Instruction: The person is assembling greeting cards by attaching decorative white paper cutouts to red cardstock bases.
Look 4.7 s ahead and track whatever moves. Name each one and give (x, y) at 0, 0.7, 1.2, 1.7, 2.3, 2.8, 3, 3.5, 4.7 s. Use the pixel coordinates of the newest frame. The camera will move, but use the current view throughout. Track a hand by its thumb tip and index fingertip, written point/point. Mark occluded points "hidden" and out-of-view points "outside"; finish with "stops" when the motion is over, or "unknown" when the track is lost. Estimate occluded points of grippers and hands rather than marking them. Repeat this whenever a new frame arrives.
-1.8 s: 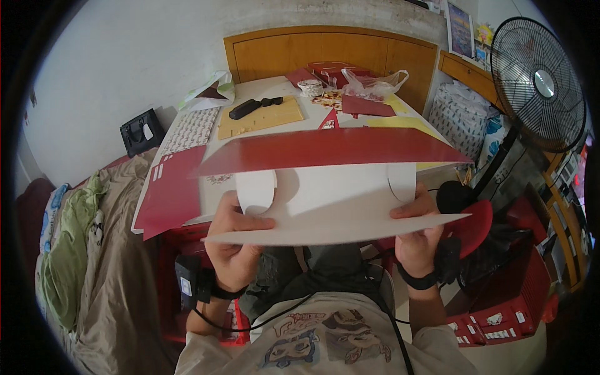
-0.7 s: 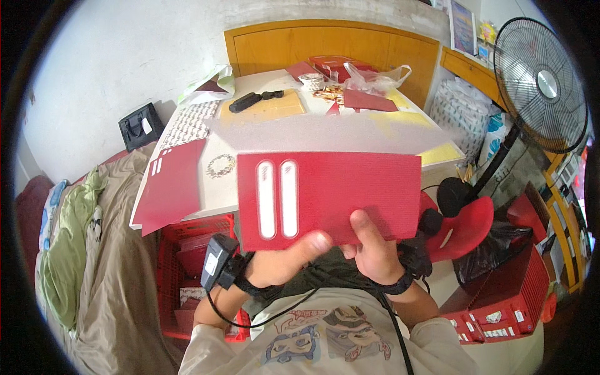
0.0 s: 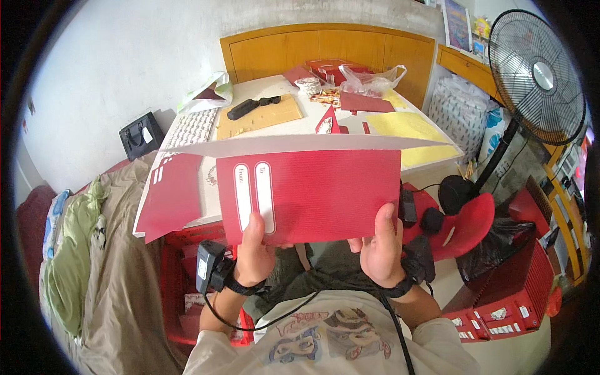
red folded greeting card: (309, 192) (333, 202) (304, 208) (314, 194) (347, 236) (328, 227) (323, 226) (318, 230) (306, 206)
left hand: (243, 221)/(284, 213) (264, 208)/(294, 219) (310, 225)/(317, 227) (258, 207)/(278, 207) (198, 218)/(286, 211) (314, 232)/(307, 227) (316, 230)/(316, 218) (310, 236)/(317, 234) (243, 127)/(243, 127)
right hand: (393, 202)/(352, 220) (333, 230)/(321, 230) (340, 219)/(331, 228) (384, 200)/(367, 224) (393, 216)/(378, 206) (386, 186)/(350, 192) (337, 225)/(325, 210) (322, 229)/(316, 211) (310, 209)/(304, 199)

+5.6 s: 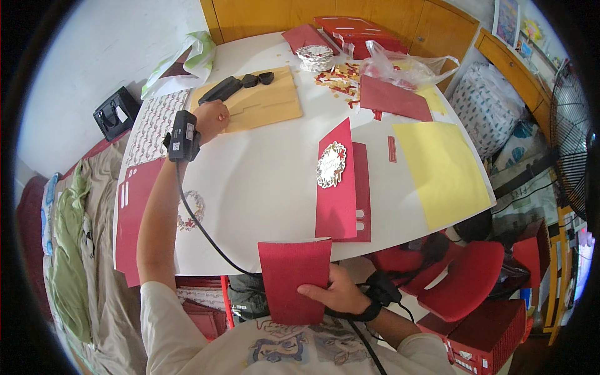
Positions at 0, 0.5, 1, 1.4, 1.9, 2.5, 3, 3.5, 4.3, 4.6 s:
red folded greeting card: (295, 280) (296, 280) hidden hidden hidden (295, 281) (294, 281) (296, 279) (300, 295) (303, 308)
small adhesive foam square: hidden hidden hidden hidden hidden hidden hidden hidden (265, 270) (294, 325)
left hand: (225, 120)/(222, 121) (225, 117)/(227, 116) (222, 116)/(223, 115) (221, 118)/(224, 113) (228, 118)/(223, 112) (226, 114)/(225, 116) (223, 115)/(225, 116) (219, 120)/(222, 116) (256, 272)/(253, 270) (282, 324)/(287, 330)

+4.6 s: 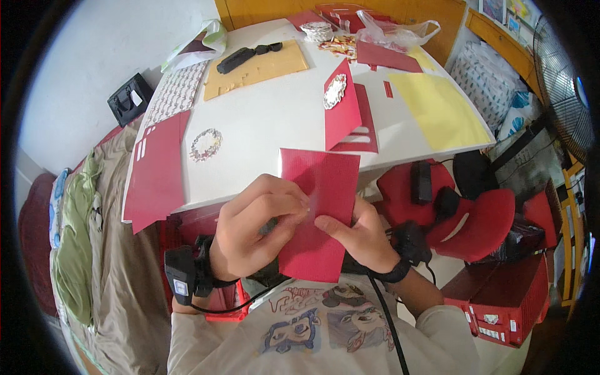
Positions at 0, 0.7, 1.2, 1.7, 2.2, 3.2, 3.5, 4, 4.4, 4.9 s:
red folded greeting card: (317, 214) (323, 237) (321, 238) (319, 236) (319, 232) (322, 239) (323, 236) (325, 234) (317, 238) (322, 242)
small adhesive foam square: (308, 208) (320, 238) (315, 232) (316, 236) (316, 236) (315, 240) (314, 240) (313, 244) (311, 251) (314, 255)
left hand: (295, 215)/(300, 208) (303, 242)/(311, 235) (304, 247)/(309, 237) (300, 242)/(309, 235) (302, 238)/(312, 234) (310, 242)/(299, 236) (304, 245)/(310, 242) (305, 243)/(306, 246) (303, 250)/(306, 252) (303, 254)/(303, 253)
right hand: (318, 221)/(316, 196) (335, 232)/(321, 206) (336, 233)/(320, 210) (338, 228)/(321, 211) (337, 225)/(319, 210) (338, 245)/(320, 224) (335, 253)/(323, 225) (324, 267)/(325, 243) (317, 280)/(327, 249) (319, 282)/(328, 251)

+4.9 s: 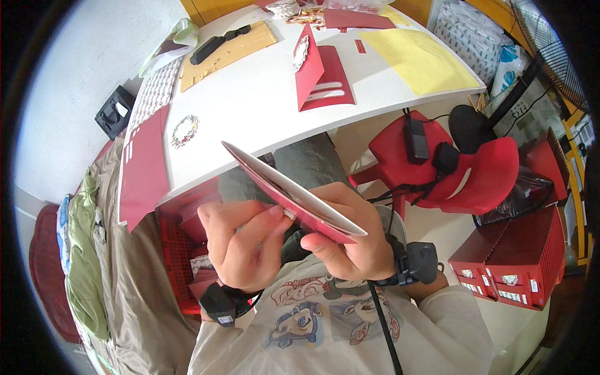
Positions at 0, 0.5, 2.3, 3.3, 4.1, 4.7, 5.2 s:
red folded greeting card: (293, 197) (297, 198) (311, 190) (326, 181) (434, 100) (429, 96) (427, 94)
small adhesive foam square: (290, 215) (290, 214) (297, 214) (320, 196) (446, 97) (439, 95) (437, 93)
left hand: (281, 218)/(273, 210) (281, 220)/(277, 217) (288, 217)/(288, 218) (297, 222)/(294, 230) (293, 13)/(289, 14) (301, 22)/(297, 21) (301, 22)/(296, 19)
right hand: (298, 244)/(300, 204) (299, 248)/(299, 209) (315, 228)/(321, 205) (343, 196)/(334, 170) (462, 100)/(458, 90) (451, 97)/(451, 91) (451, 95)/(450, 90)

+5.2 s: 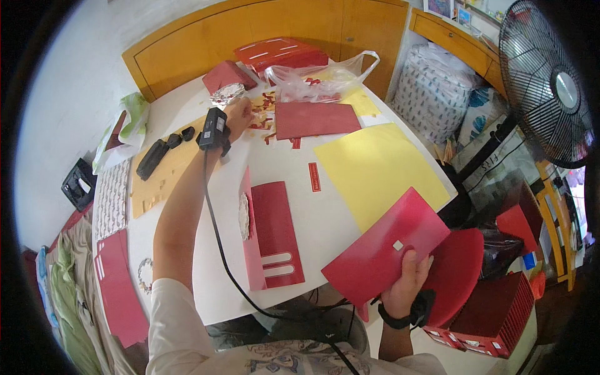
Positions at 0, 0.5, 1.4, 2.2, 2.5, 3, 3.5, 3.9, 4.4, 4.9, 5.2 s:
red folded greeting card: (386, 247) (391, 249) (396, 250) (345, 298) (314, 310) (250, 335) (260, 346) (254, 348) (263, 352) (272, 369) (275, 374)
white paper wreath cutout: (227, 93) (227, 93) (231, 96) (150, 284) (149, 286) (184, 360) outside outside outside outside outside
small adhesive foam square: (397, 246) (404, 247) (410, 247) (364, 295) (327, 304) (251, 334) (257, 347) (251, 350) (261, 351) outside outside
left hand: (252, 114)/(247, 110) (205, 105)/(194, 110) (223, 108)/(225, 101) (166, 289)/(154, 278) (164, 293)/(157, 288) (172, 347)/(167, 350) outside outside outside outside outside
right hand: (413, 252)/(414, 235) (418, 255)/(419, 234) (424, 255)/(424, 235) (383, 306)/(381, 269) (354, 312)/(347, 279) (267, 343)/(265, 326) (269, 358)/(269, 344) (266, 356)/(260, 341) (288, 354)/(263, 328) outside/(276, 350) outside/(277, 355)

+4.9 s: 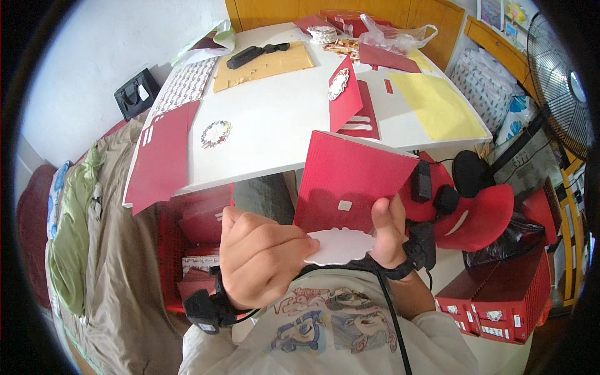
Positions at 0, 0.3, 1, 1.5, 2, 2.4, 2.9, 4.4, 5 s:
red folded greeting card: (349, 192) (352, 196) (338, 227) (329, 203) (327, 203) (327, 205) (334, 217) (347, 295) (331, 298)
white paper wreath cutout: (337, 246) (339, 254) (333, 262) (323, 215) (321, 216) (322, 217) (329, 227) hidden hidden
left hand: (293, 256)/(309, 243) (280, 260)/(304, 253) (314, 266)/(302, 250) (307, 222)/(287, 200) (304, 217)/(288, 203) (299, 216)/(281, 199) (316, 238)/(298, 208) (326, 288)/(296, 285) (321, 282)/(293, 294)
right hand: (382, 204)/(357, 171) (388, 215)/(357, 176) (390, 270)/(325, 230) (375, 223)/(334, 179) (359, 235)/(335, 184) (319, 232)/(321, 195) (325, 238)/(323, 205) (355, 291)/(348, 273) (343, 296)/(339, 276)

